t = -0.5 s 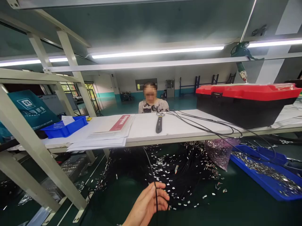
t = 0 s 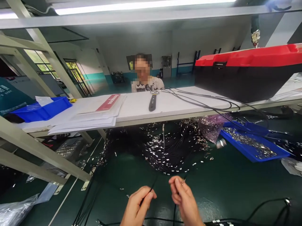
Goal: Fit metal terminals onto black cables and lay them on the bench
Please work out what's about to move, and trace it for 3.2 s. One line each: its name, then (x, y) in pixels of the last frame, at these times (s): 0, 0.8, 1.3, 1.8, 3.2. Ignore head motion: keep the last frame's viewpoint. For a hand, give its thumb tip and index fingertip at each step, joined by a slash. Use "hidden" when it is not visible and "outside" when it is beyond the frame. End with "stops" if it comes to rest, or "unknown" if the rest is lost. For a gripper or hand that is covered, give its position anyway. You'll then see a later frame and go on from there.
black cable with metal terminals: (175, 210) (210, 185) (173, 176) (167, 188) (159, 205)
left hand: (154, 194)/(157, 202) (165, 206)/(165, 213) (170, 219)/outside (163, 214)/outside (160, 186)/(162, 191)
right hand: (175, 178)/(168, 182) (170, 194)/(164, 186) (162, 194)/(170, 210) (160, 202)/(166, 216) (161, 213)/outside

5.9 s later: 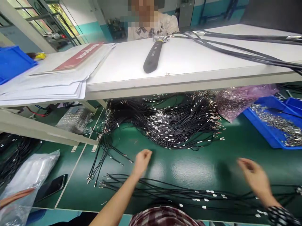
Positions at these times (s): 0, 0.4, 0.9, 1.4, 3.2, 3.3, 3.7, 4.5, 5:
black cable with metal terminals: hidden (160, 147) (170, 190) (155, 179) (140, 206) (146, 209) (162, 215) (166, 200) (151, 202)
left hand: (149, 151)/(148, 153) (158, 143)/(159, 146) outside (149, 139)/(157, 142) outside/(141, 214) outside/(144, 221) outside outside (155, 221)/(156, 217)
right hand: (224, 158)/(223, 160) (172, 167)/(171, 168) (172, 171)/(165, 170) (155, 205)/(152, 204) unknown

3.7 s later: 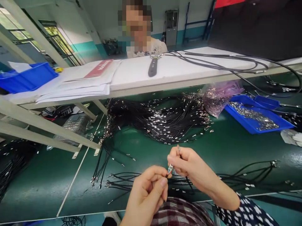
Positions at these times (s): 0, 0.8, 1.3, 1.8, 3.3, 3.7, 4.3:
black cable with metal terminals: (169, 172) (171, 164) (160, 166) (158, 170) (193, 187) (194, 174) hidden
left hand: (168, 177)/(169, 177) (161, 175)/(163, 190) (164, 166)/(165, 165) (163, 157)/(155, 167) (88, 171)/(88, 175) (139, 149)/(137, 152) (157, 137)/(156, 138)
right hand: (167, 158)/(176, 167) (161, 167)/(164, 175) (165, 174)/(167, 185) (162, 176)/(162, 180) unknown

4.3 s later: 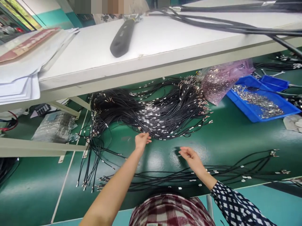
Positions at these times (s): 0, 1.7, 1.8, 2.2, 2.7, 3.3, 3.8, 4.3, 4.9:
black cable with metal terminals: (150, 137) hidden hidden (179, 164) (207, 206) (177, 204) outside (174, 202) (171, 192)

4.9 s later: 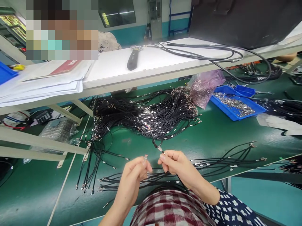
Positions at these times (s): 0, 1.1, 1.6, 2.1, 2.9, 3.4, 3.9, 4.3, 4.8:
black cable with metal terminals: (166, 159) (147, 130) (142, 119) (149, 165) (144, 125) (146, 124) (164, 158) (138, 160) (114, 202)
right hand: (159, 155)/(159, 165) (144, 127)/(144, 129) (139, 116)/(139, 117) (141, 119)/(141, 119) (144, 123)/(144, 122) (143, 122)/(144, 121) (146, 132)/(144, 130) (140, 161)/(140, 159) (109, 207)/(112, 206)

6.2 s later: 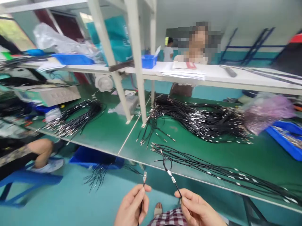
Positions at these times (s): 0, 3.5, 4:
left hand: (146, 187)/(150, 190) (210, 155)/(205, 161) (202, 140)/(197, 147)
right hand: (182, 197)/(176, 196) (234, 163)/(235, 161) (200, 129)/(198, 131)

